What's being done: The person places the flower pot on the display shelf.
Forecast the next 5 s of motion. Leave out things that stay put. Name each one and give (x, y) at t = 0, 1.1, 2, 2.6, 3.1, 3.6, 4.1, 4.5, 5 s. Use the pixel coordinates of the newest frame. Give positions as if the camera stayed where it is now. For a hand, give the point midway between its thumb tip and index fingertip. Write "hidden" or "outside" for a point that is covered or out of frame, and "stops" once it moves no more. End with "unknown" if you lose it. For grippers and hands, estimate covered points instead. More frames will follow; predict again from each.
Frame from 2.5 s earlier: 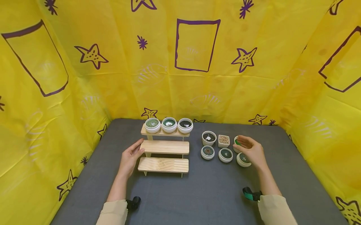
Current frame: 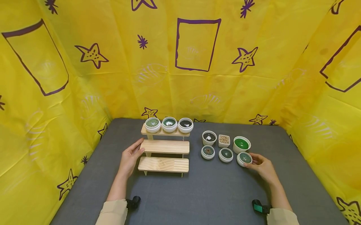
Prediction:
white ribbed pot with blue-green inside: (244, 159) (240, 156) (211, 149) (197, 145) (183, 145) (169, 145) (159, 144) (154, 143) (152, 142)
right hand: (245, 160) (241, 156) (211, 149) (196, 145) (181, 146) (166, 145) (156, 144) (151, 143) (149, 143)

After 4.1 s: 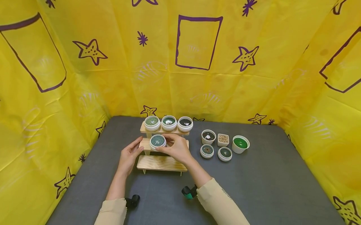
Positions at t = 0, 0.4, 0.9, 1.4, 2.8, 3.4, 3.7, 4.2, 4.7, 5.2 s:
white ribbed pot with blue-green inside: (158, 142) (153, 142) stops
right hand: (155, 143) (151, 142) (149, 142) (148, 142) (152, 141) (162, 142) (167, 143) (178, 144) (190, 143) (201, 143)

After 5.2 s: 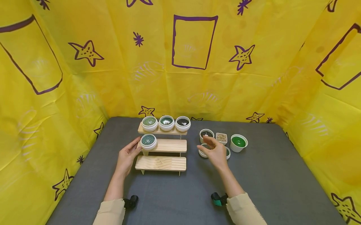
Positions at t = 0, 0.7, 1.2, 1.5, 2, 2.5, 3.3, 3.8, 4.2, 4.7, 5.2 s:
white ribbed pot with dark green inside: (227, 153) (227, 153) (227, 153) (227, 153) (227, 153) (223, 153) (223, 153) (223, 151) (220, 147) (213, 144) (203, 142)
right hand: (199, 143) (214, 145) (222, 147) (223, 149) (224, 151) (223, 152) (223, 153) (222, 151) (221, 147) (213, 144) (203, 143)

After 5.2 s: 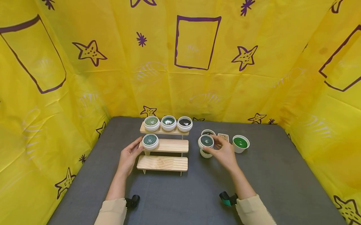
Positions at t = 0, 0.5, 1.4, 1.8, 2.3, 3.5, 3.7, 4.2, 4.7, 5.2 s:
white ribbed pot with dark green inside: (206, 142) (196, 141) (175, 144) (171, 143) (168, 143) stops
right hand: (205, 143) (194, 142) (173, 144) (168, 144) (165, 143) (164, 143) (164, 143) (165, 143) (167, 143) (179, 143)

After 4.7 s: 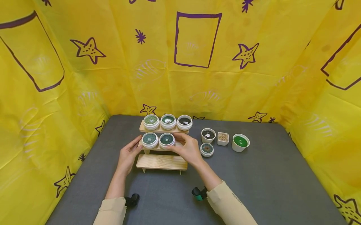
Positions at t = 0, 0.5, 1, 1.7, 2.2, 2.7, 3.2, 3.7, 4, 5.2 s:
right hand: (167, 142) (179, 142) (191, 142) (201, 144) (206, 147) stops

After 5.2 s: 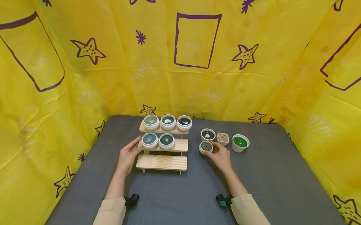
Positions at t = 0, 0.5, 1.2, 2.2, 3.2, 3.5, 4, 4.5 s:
white ribbed pot with gray inside and brown center: (206, 148) (205, 144) (198, 141) (189, 141) (184, 141) stops
right hand: (205, 148) (204, 144) (197, 142) (188, 142) (182, 142) (182, 142) (181, 141) (187, 141)

